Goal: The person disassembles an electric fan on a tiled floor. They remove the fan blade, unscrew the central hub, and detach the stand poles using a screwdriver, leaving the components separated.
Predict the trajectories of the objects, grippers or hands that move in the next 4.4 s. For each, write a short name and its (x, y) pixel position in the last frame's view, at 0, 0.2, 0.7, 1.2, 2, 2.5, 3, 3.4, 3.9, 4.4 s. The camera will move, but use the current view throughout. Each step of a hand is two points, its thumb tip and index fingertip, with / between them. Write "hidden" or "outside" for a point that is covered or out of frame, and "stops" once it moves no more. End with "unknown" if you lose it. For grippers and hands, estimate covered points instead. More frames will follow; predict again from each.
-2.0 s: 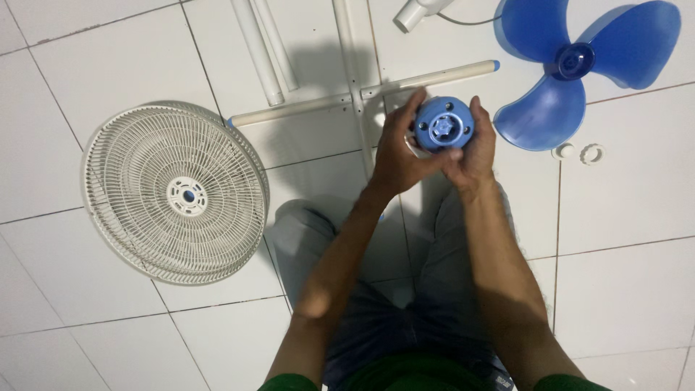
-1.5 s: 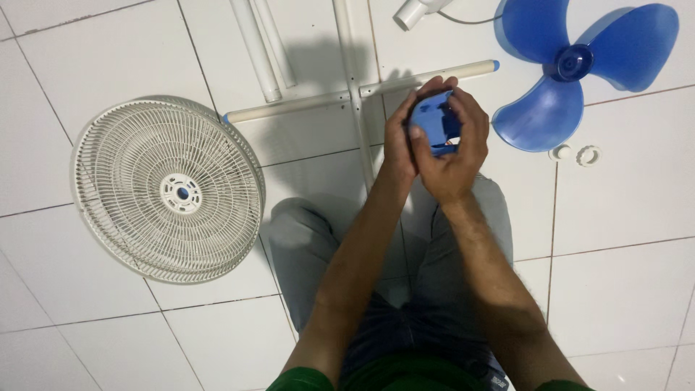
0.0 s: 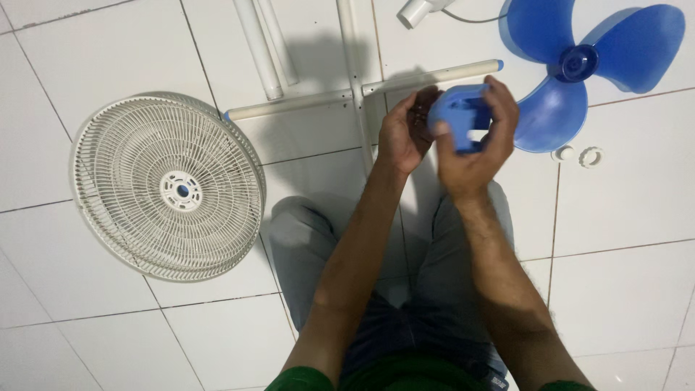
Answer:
blue dome-shaped plastic hub cover: (462, 117) (484, 109) (477, 135) (456, 142) (555, 88) (457, 23) (463, 7) (478, 7) outside outside
small metal screws: (418, 116) (414, 122) hidden hidden hidden (403, 132) (399, 122) (402, 104) (421, 94) (422, 99)
left hand: (410, 96)/(434, 92) (409, 93)/(420, 110) (455, 144)/(448, 152) (449, 148)/(430, 150) (416, 131)/(427, 135) (396, 110)/(412, 111) (386, 102)/(411, 103) (378, 82)/(416, 76) (397, 78)/(429, 67) (416, 79)/(432, 66)
right hand: (440, 122)/(483, 92) (531, 101)/(507, 79) (524, 125)/(470, 110) (439, 171)/(479, 116) (521, 109)/(578, 79) (437, 50)/(475, 15) (451, 36)/outside (461, 32)/outside (426, 107)/(432, 93) (427, 111)/(431, 100)

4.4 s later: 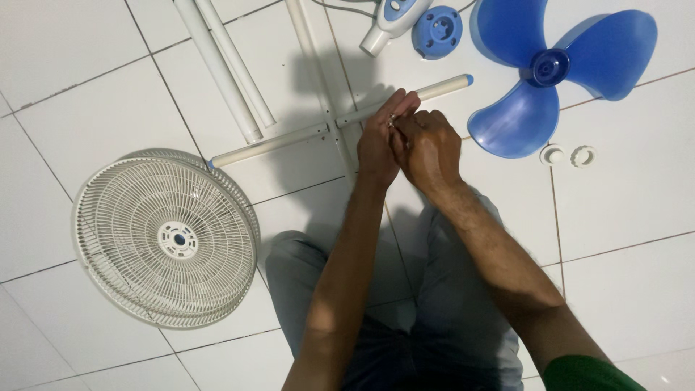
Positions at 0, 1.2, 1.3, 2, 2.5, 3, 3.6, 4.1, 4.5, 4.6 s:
small metal screws: (391, 123) hidden hidden (415, 47) stops
left hand: (387, 103)/(403, 89) (367, 97)/(382, 110) (368, 96)/(384, 111) (384, 102)/(401, 100) (377, 117)/(376, 106) (369, 107)/(379, 96) (377, 109)/(399, 101) (379, 114)/(386, 107) (374, 112)/(382, 103) (375, 112)/(380, 100)
right hand: (397, 134)/(398, 124) (405, 48)/(407, 51) (407, 47)/(410, 49) (415, 90)/(417, 88) (422, 52)/(422, 51) (417, 64)/(420, 56) (400, 118)/(398, 116) (425, 57)/(427, 59) (421, 57)/(428, 53) (407, 91)/(413, 91)

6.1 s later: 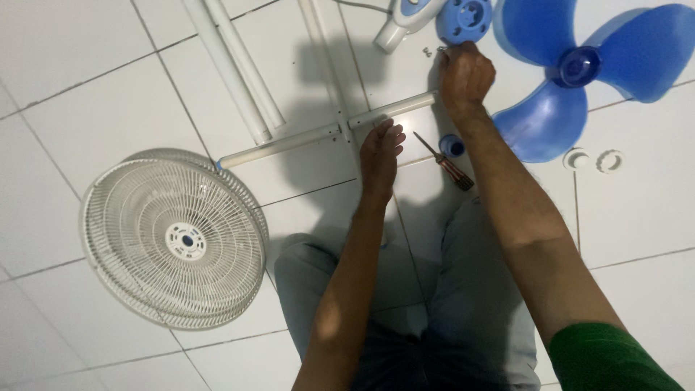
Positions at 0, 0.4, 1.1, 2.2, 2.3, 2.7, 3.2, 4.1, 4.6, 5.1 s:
white base bar with blue end caps: (344, 126) (344, 126) (343, 126) (361, 156) (368, 164) (384, 204) (411, 246) (366, 176) (344, 148) (273, 36)
left hand: (393, 131)/(391, 122) (332, 147)/(331, 135) (331, 136)/(325, 122) (371, 136)/(375, 127) (374, 137)/(379, 129) (329, 90)/(339, 88) (332, 118)/(353, 137) (336, 102)/(345, 113) (317, 101)/(333, 91) (330, 141)/(312, 123)
right hand: (445, 56)/(450, 54) (398, 109)/(404, 99) (346, 158)/(360, 152) (390, 196)/(382, 198) (396, 202)/(388, 207) (421, 242)/(411, 229) (392, 217)/(409, 209) (430, 237)/(433, 225) (398, 221)/(398, 208) (299, 61)/(310, 61)

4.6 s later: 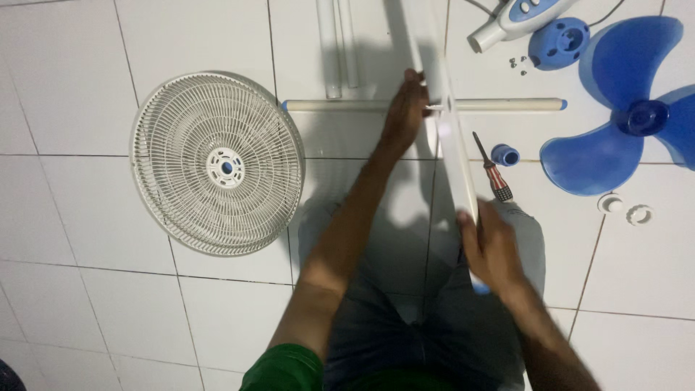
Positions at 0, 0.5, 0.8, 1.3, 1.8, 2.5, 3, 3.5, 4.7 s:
white base bar with blue end caps: (448, 125) outside outside outside (433, 32) stops
white base bar with blue end caps: (424, 105) (418, 112) (413, 111) (421, 123) (466, 136) (449, 108) (562, 132) (573, 155) (454, 124)
left hand: (414, 79)/(427, 75) (397, 124)/(386, 102) (391, 125)/(389, 105) (397, 134)/(400, 122) (437, 149)/(440, 134) (441, 158)/(427, 144) (456, 218)/(443, 211) (461, 236)/(446, 230) (449, 249)/(439, 233)
right hand: (464, 214)/(463, 202) (403, 37)/(413, 41) (384, 17)/(398, 16) (384, 22)/(402, 14) (637, 164)/(653, 157) (461, 125)/(496, 85) outside/(643, 45) outside (445, 148)/(464, 124)

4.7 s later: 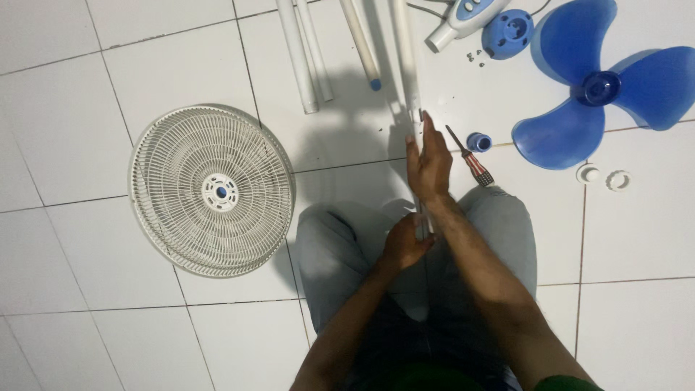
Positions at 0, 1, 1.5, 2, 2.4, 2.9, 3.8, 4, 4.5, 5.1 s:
white base bar with blue end caps: (356, 33) (356, 33) (356, 33) (356, 33) (356, 33) (356, 33) outside outside (333, 3) (408, 249)
white base bar with blue end caps: (416, 114) (408, 133) (397, 132) stops
small blue threaded collar: (479, 142) (479, 142) (479, 142) (494, 150) (527, 115) stops
screwdriver with red and black handle: (470, 160) (470, 160) (470, 160) (470, 160) (470, 160) (482, 151) (518, 182) (519, 181) (518, 172) (494, 243)
left hand: (436, 236)/(424, 222) (412, 218)/(405, 208) (410, 216)/(402, 207) (413, 216)/(404, 204) (414, 209)/(405, 197) (405, 146)/(395, 131) (371, 50)/(350, 46) (371, 51)/(356, 51) (373, 90)/(368, 79) (339, 239)/(335, 219)
right hand: (412, 138)/(427, 112) (402, 151)/(413, 137) (405, 144)/(420, 132) (488, 159)/(502, 145) (527, 124)/(541, 115) (476, 154)/(497, 145) (512, 187)/(522, 185) (512, 186)/(523, 185) (518, 163)/(531, 152) (538, 93)/(497, 68)

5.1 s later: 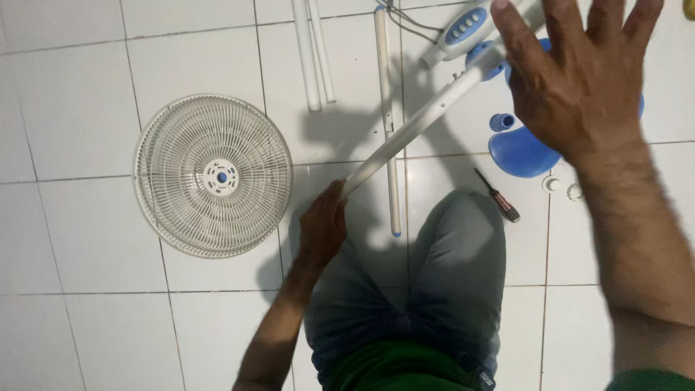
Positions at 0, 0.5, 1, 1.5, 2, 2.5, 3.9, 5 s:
white base bar with blue end caps: (440, 105) (460, 149) (453, 154) (437, 149) (408, 147) (405, 148) (403, 151) (396, 154)
white base bar with blue end caps: (389, 127) (389, 127) (389, 127) (389, 127) (389, 127) (389, 127) (399, 159) (392, 161)
round white fan grille: (220, 177) (220, 177) (217, 189) stops
left hand: (343, 203)/(341, 183) (312, 192)/(301, 168) (292, 208)/(271, 187) (283, 198)/(267, 184) (336, 169)/(318, 144) (382, 160)/(382, 141) (385, 158)/(387, 149) (376, 161)/(383, 151)
right hand: (537, 59)/(507, 28) (523, 150)/(523, 146) (508, 176)/(508, 168) (471, 159)/(474, 156) (437, 152)/(437, 145) (431, 153)/(432, 144) (398, 191)/(409, 186) (394, 192)/(404, 188)

